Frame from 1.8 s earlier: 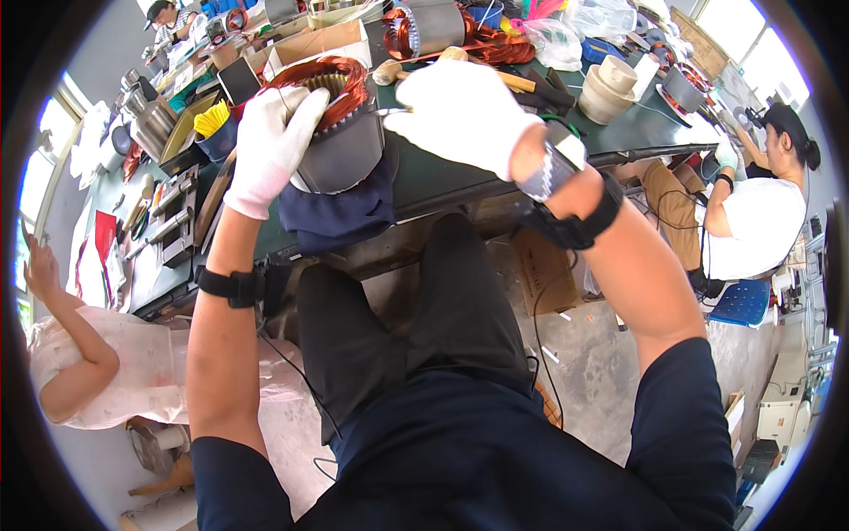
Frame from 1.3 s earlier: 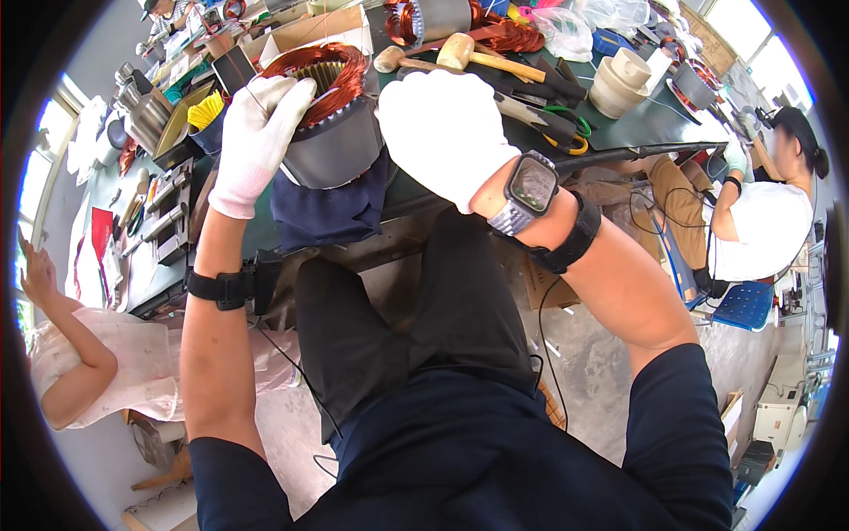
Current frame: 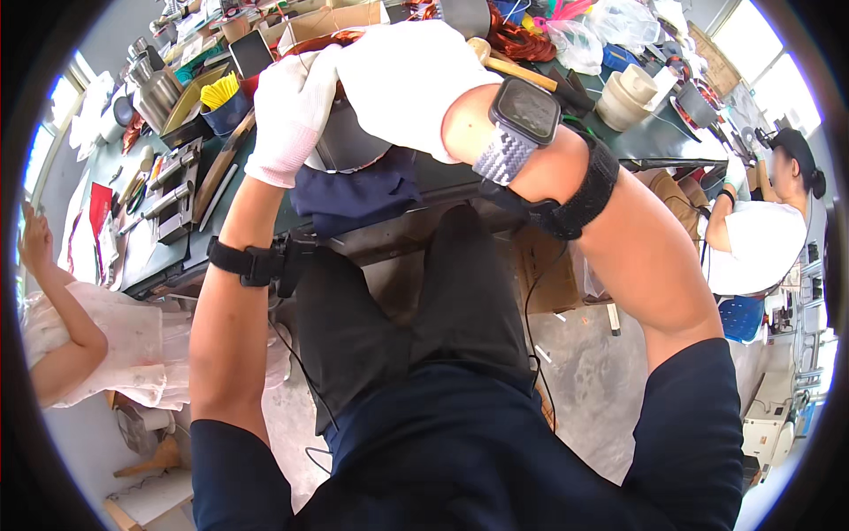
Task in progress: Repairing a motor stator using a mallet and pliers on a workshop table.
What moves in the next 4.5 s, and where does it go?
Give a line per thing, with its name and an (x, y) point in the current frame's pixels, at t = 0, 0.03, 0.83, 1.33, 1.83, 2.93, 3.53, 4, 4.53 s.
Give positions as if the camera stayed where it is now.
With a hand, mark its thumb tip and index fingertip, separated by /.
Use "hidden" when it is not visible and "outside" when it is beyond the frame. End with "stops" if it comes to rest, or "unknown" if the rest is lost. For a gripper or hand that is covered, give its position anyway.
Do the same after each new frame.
yellow-handled pliers: hidden hidden (436, 113) (478, 124) (496, 140) (416, 99) hidden hidden (417, 113)
left hand: (338, 53)/(340, 65) (335, 54)/(337, 69) (304, 49)/(315, 40) (335, 129)/(306, 61) outside (342, 84)/(337, 88) (321, 74)/(308, 91) (343, 78)/(339, 69) (340, 98)/(332, 86)
right hand: (375, 89)/(382, 82) (376, 88)/(384, 82) (439, 121)/(461, 125) (472, 130)/(494, 135) (498, 149)/(524, 159) (439, 115)/(448, 114) (415, 92)/(421, 88) (396, 102)/(403, 97) (428, 127)/(448, 123)

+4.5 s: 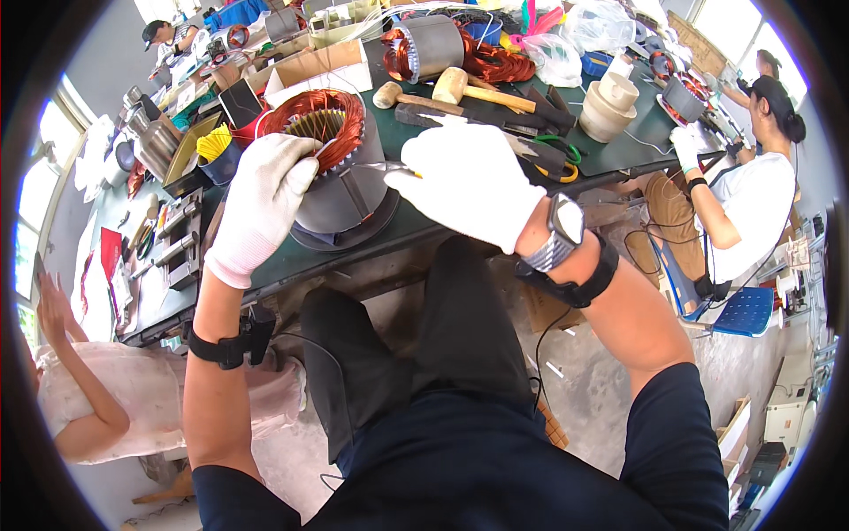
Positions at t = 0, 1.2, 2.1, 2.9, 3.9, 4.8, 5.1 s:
motor stator with copper windings: (328, 158) (322, 155) (317, 150) (322, 141) (319, 136) (316, 143) (316, 143)
yellow-handled pliers: (393, 167) (437, 162) (436, 141) stops
left hand: (317, 163)/(311, 149) (320, 205)/(302, 163) (339, 18)/(349, 51) (307, 209)/(310, 145) (354, 184)/(338, 155) (266, 258)/(260, 244) (240, 258)/(223, 238)
right hand: (403, 183)/(422, 175) (441, 176)/(469, 174) (447, 170)/(454, 162) (451, 172)/(456, 165) stops

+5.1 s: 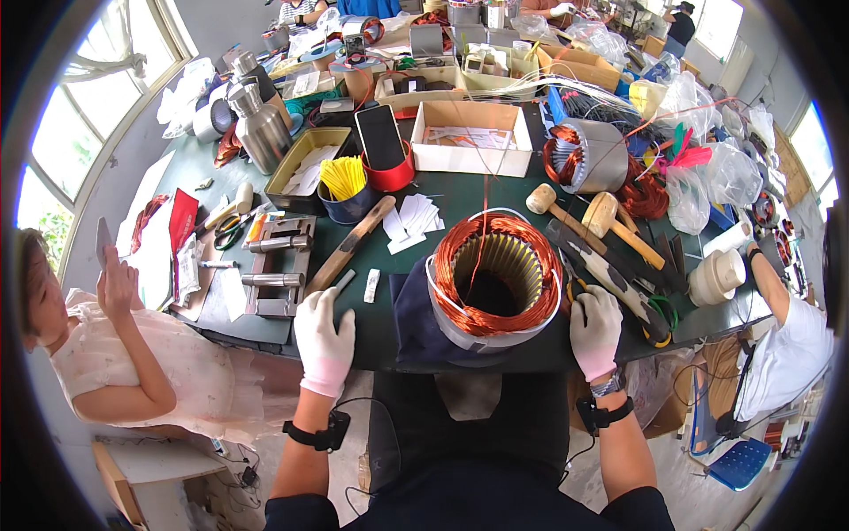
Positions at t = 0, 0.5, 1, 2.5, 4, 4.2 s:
scissors with green and yellow handles: (659, 317) (659, 317) (659, 317) (641, 309) (564, 413) (573, 406)
folded white insulation paper strip: (371, 285) (371, 285) (377, 301) (372, 323) (509, 394) (509, 392)
left hand: (347, 314)/(334, 288) (372, 302)/(356, 273) (370, 313)/(363, 314) (359, 332)/(365, 329) (483, 396)/(499, 389) (483, 393)/(501, 388)
right hand: (578, 303)/(581, 298) (576, 303)/(581, 298) (573, 301)/(578, 298) (653, 331)/(650, 308) (568, 429)/(571, 390) (566, 423)/(577, 381)

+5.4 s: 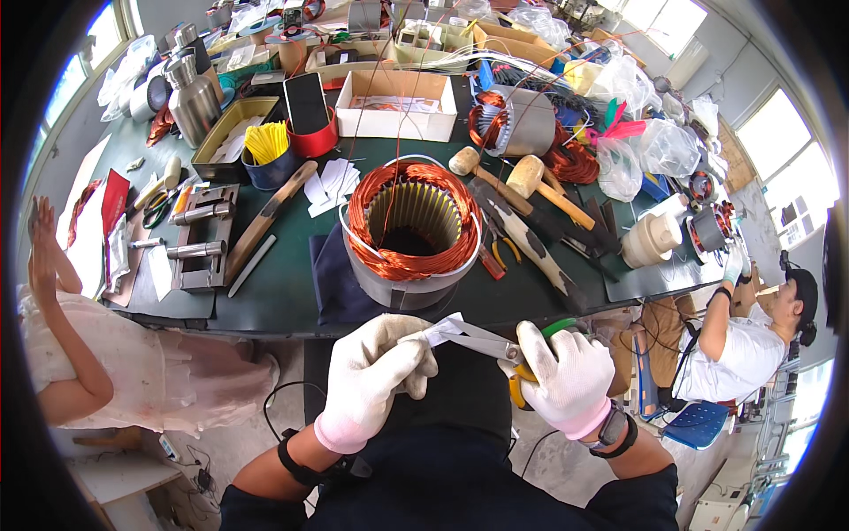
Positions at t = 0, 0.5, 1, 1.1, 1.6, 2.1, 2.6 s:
scissors with green and yellow handles: (512, 353) (515, 363) (567, 282) (574, 281) (593, 278) (576, 256) (584, 274)
folded white insulation paper strip: (439, 331) (445, 336) (455, 343) (456, 352) (447, 367) (448, 353) (436, 357)
left hand: (414, 337)/(428, 333) (416, 340)/(430, 339) (414, 353)/(435, 338) (417, 363)/(437, 352) (410, 372)/(423, 385) (418, 360)/(427, 351) (423, 364)/(426, 356)
right hand: (517, 370)/(519, 324) (506, 384)/(514, 336) (560, 305)/(571, 279) (582, 295)/(586, 269) (591, 286)/(580, 261) (580, 268)/(578, 255) (457, 353)/(456, 357)

